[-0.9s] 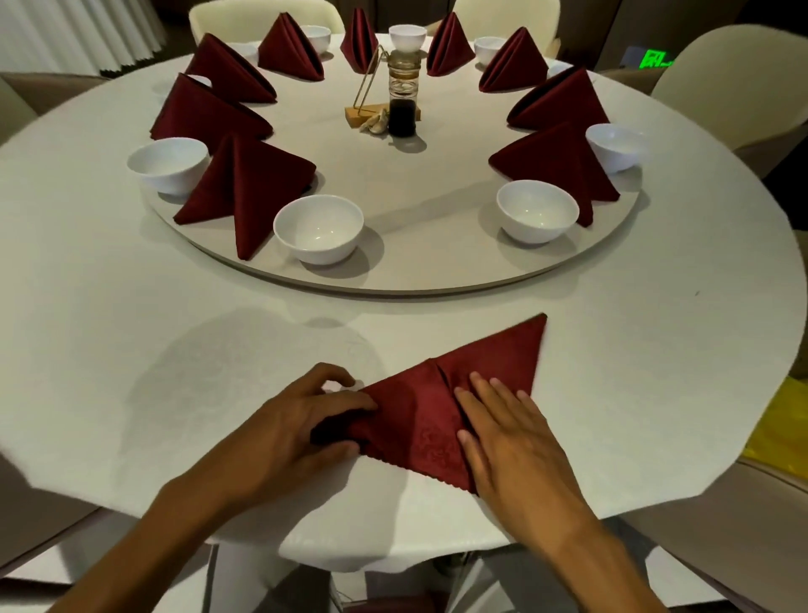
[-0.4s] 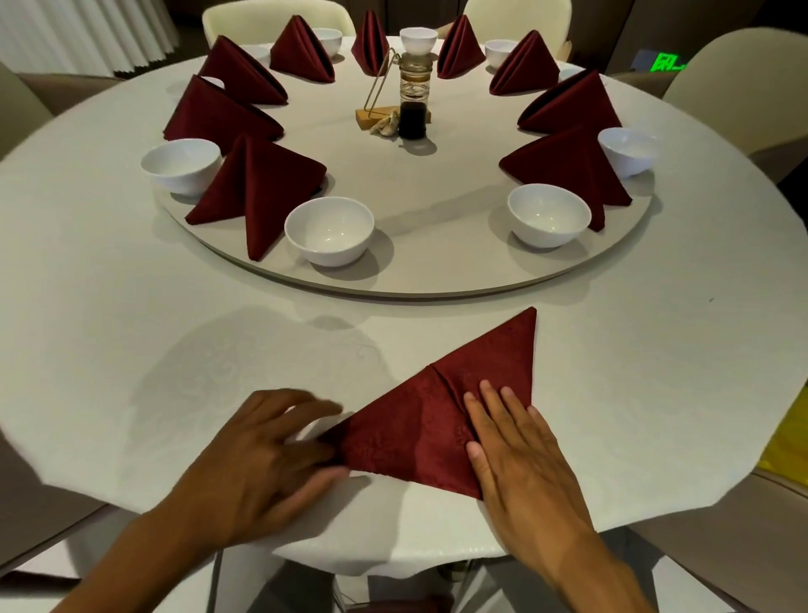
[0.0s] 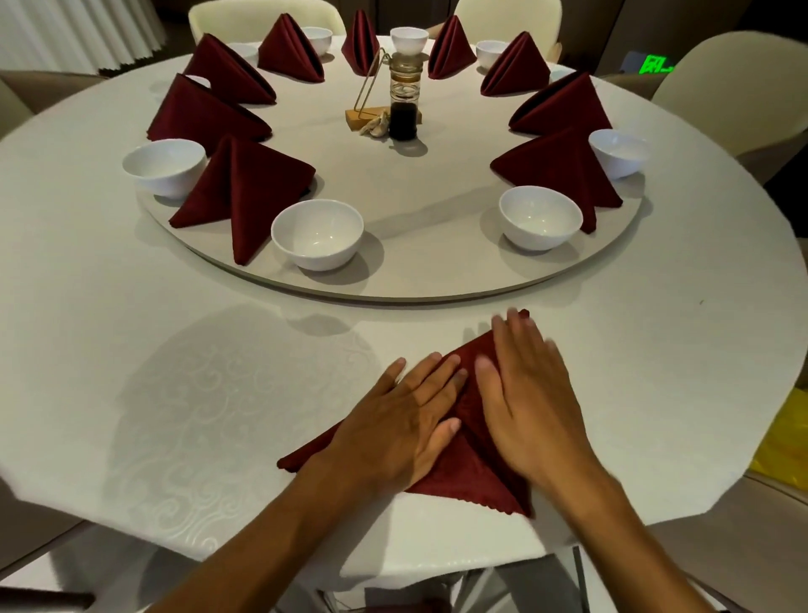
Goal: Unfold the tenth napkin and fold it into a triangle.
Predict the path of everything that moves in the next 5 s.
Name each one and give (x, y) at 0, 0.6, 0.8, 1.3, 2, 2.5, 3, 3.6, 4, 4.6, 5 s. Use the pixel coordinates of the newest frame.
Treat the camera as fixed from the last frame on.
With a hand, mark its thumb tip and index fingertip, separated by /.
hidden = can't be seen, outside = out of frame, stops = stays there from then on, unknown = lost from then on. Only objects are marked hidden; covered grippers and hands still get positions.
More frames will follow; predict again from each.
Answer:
burgundy cloth napkin: (461, 423) (449, 415) (450, 416) (448, 418) (451, 412) (451, 405) (455, 406) (454, 419) (458, 365) (434, 396) (445, 396)
left hand: (454, 417)/(459, 368) (435, 369)/(428, 346) (437, 368)/(431, 370) (434, 378)/(447, 373) (432, 371)/(444, 337) (398, 472)/(401, 448) (434, 412)/(436, 358) (439, 417)/(430, 388) (496, 439)/(503, 376) (423, 399)/(428, 351) (410, 416)/(418, 366)
right hand: (485, 358)/(496, 312) (476, 451)/(495, 384) (469, 449)/(492, 391) (472, 450)/(496, 388) (483, 376)/(470, 357) (534, 437)/(515, 410) (475, 394)/(488, 342) (463, 422)/(461, 405) (475, 386)/(468, 353) (445, 359)/(440, 329) (494, 390)/(490, 355)

